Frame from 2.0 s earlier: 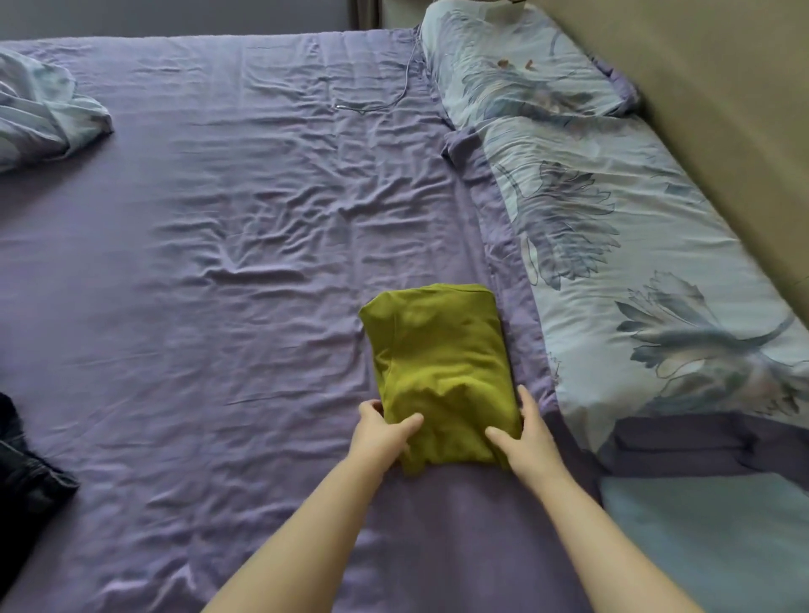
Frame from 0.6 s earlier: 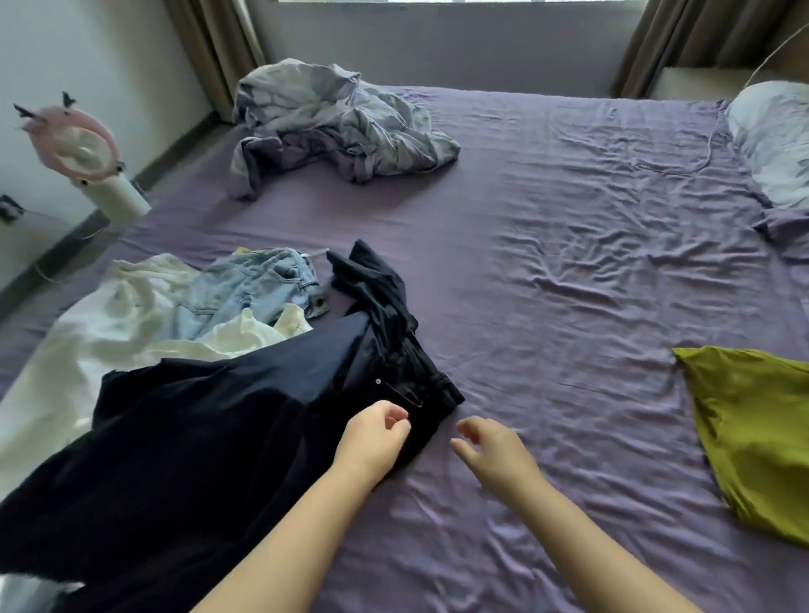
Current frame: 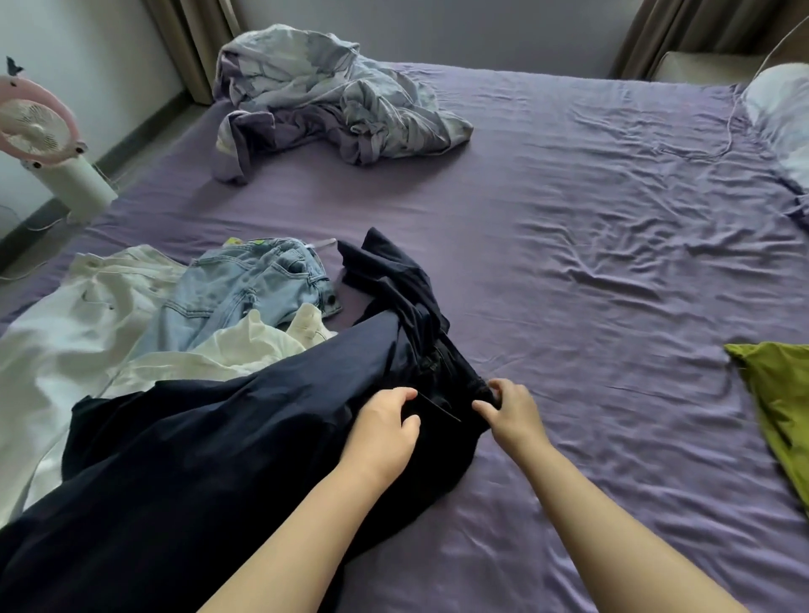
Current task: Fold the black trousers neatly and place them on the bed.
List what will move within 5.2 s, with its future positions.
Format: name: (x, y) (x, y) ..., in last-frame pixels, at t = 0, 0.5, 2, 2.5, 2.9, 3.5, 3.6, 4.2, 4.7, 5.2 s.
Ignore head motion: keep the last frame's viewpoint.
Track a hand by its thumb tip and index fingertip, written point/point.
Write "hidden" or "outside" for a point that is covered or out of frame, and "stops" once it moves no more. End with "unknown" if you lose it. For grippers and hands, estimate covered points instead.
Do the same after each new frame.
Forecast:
black trousers: (436, 442) (520, 425) hidden hidden hidden hidden hidden hidden hidden hidden
left hand: (413, 410)/(413, 383) (574, 325)/(566, 339) unknown
right hand: (476, 400)/(488, 385) (625, 280)/(632, 276) unknown

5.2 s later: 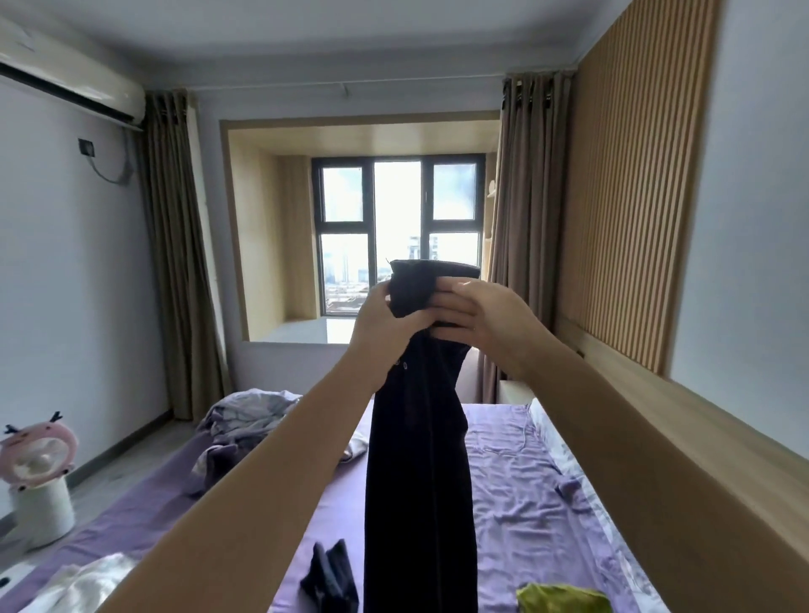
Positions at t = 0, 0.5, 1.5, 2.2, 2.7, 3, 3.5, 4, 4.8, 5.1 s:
black trousers: (422, 468) (415, 436) (400, 477) (357, 451) (348, 471) (364, 471) (415, 564) outside outside outside
left hand: (433, 308)/(419, 287) (374, 281)/(381, 268) (468, 327)/(407, 354) (457, 296)/(386, 311) (412, 306)/(355, 324) (403, 309)/(346, 323) (436, 395)/(375, 417) outside outside outside
right hand: (447, 291)/(426, 286) (450, 376)/(454, 361) (450, 443)/(449, 433) (447, 408)/(428, 410) (434, 428)/(426, 406) (440, 427)/(441, 413) (513, 472)/(538, 484) outside outside outside

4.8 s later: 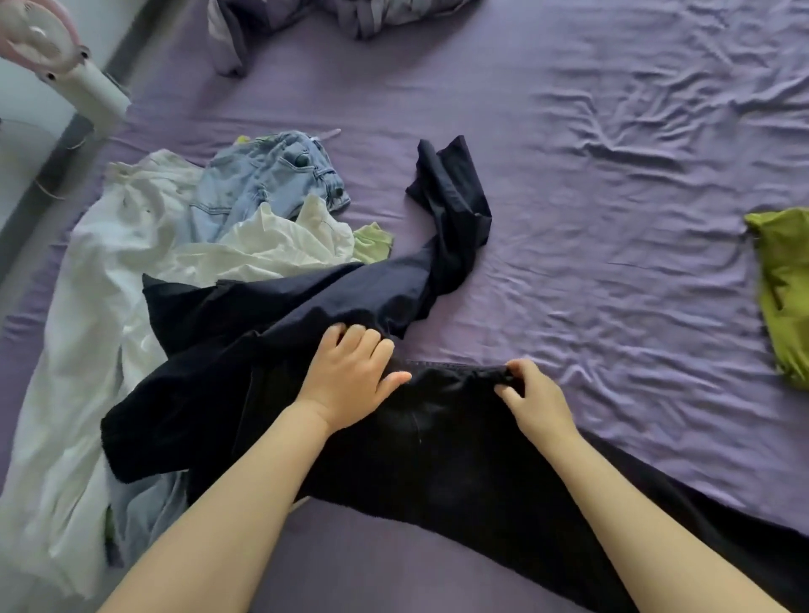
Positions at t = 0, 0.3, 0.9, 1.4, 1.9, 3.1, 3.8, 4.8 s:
black trousers: (474, 468) (490, 486) (490, 486) (467, 468) (434, 449) (519, 503) (594, 531) (496, 472)
left hand: (406, 369)/(376, 353) (401, 386)/(399, 341) (477, 421)/(488, 381) (703, 498)/(699, 461) (712, 564)/(696, 573) (739, 472)/(719, 457) outside (730, 559)/(713, 535)
right hand: (496, 385)/(501, 372) (475, 444)/(488, 392) (587, 467)/(594, 429) (770, 535)/(775, 531) (780, 590)/(786, 607) outside outside outside

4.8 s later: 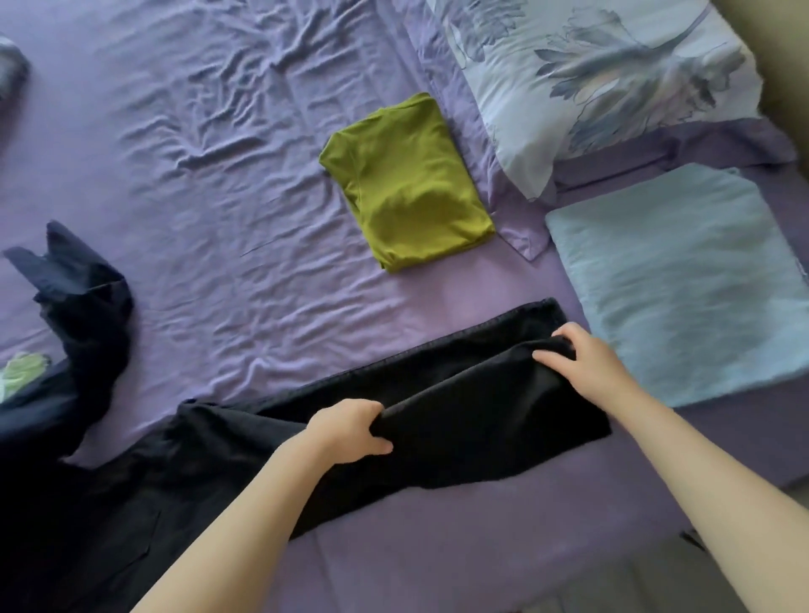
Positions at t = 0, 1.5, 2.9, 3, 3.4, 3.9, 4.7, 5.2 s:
black trousers: (335, 461) (271, 462) (240, 470) (230, 471) (230, 461) (219, 464) (21, 545) (96, 526)
left hand: (393, 440)/(381, 429) (302, 509)/(311, 495) (154, 528)/(127, 487) (123, 493)/(116, 463) (109, 471)/(96, 458) (88, 499)/(66, 464) outside outside
right hand: (532, 351)/(550, 350) (410, 452)/(393, 413) (203, 407)/(207, 392) (191, 402)/(198, 383) (216, 401)/(223, 390) (203, 396)/(228, 385) (156, 509)/(195, 444) (101, 483)/(101, 466)

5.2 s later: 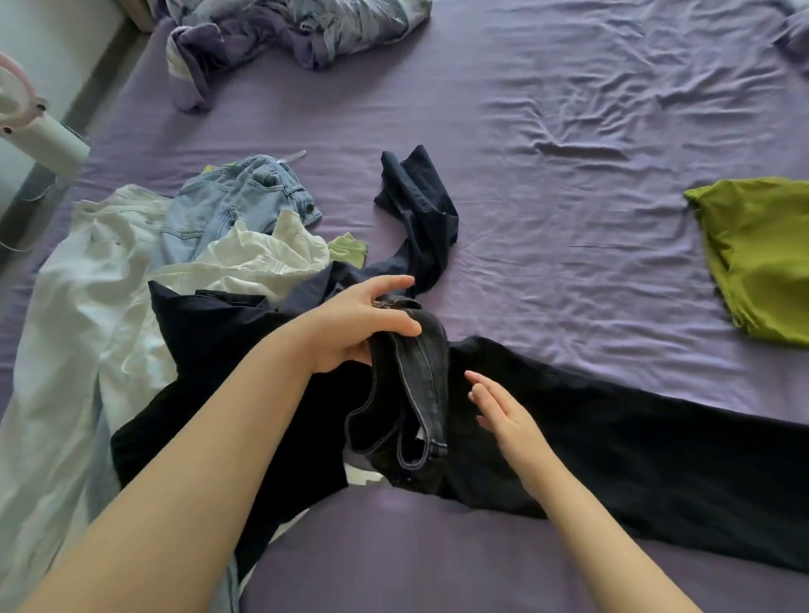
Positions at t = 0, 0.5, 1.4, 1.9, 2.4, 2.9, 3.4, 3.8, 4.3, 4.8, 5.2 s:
black trousers: (531, 430) (627, 459) (644, 465) (633, 458) (758, 480) outside (796, 492) (795, 493) outside outside outside
left hand: (416, 330)/(421, 282) (530, 418)/(527, 388) (552, 466)/(511, 406) (516, 445)/(476, 378) (644, 367)/(644, 389) outside (763, 446)/(678, 411) (727, 428)/(710, 464) outside/(768, 449) outside outside
right hand: (471, 386)/(461, 370) (567, 432)/(576, 417) (631, 457)/(680, 421) (588, 455)/(611, 413) (681, 421)/(662, 404) outside outside outside outside outside outside

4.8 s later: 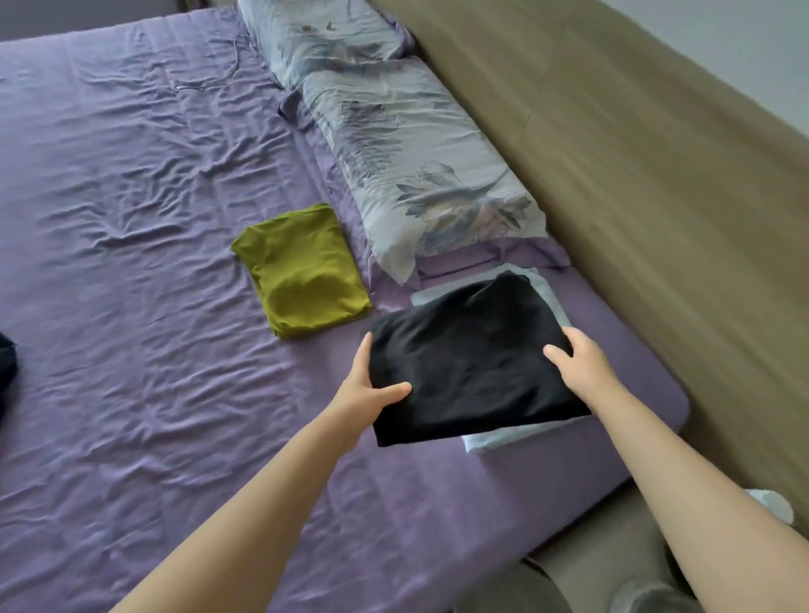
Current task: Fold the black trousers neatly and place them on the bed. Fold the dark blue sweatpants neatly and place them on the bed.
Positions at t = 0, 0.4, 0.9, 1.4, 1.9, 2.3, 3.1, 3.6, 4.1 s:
black trousers: (478, 361) (528, 362) (510, 360) (510, 360) (510, 360) (510, 360) hidden hidden hidden
dark blue sweatpants: (6, 364) (6, 364) (6, 364) (6, 364) (6, 364) (6, 364) (6, 364) (6, 364) outside
left hand: (411, 386)/(372, 331) (497, 390)/(463, 341) (518, 403)/(493, 341) (458, 422)/(443, 397) outside/(157, 581) outside outside outside unknown
right hand: (546, 344)/(548, 331) (600, 340)/(602, 320) (522, 366)/(528, 328) (490, 379)/(494, 353) (227, 545)/(235, 516) outside outside outside outside

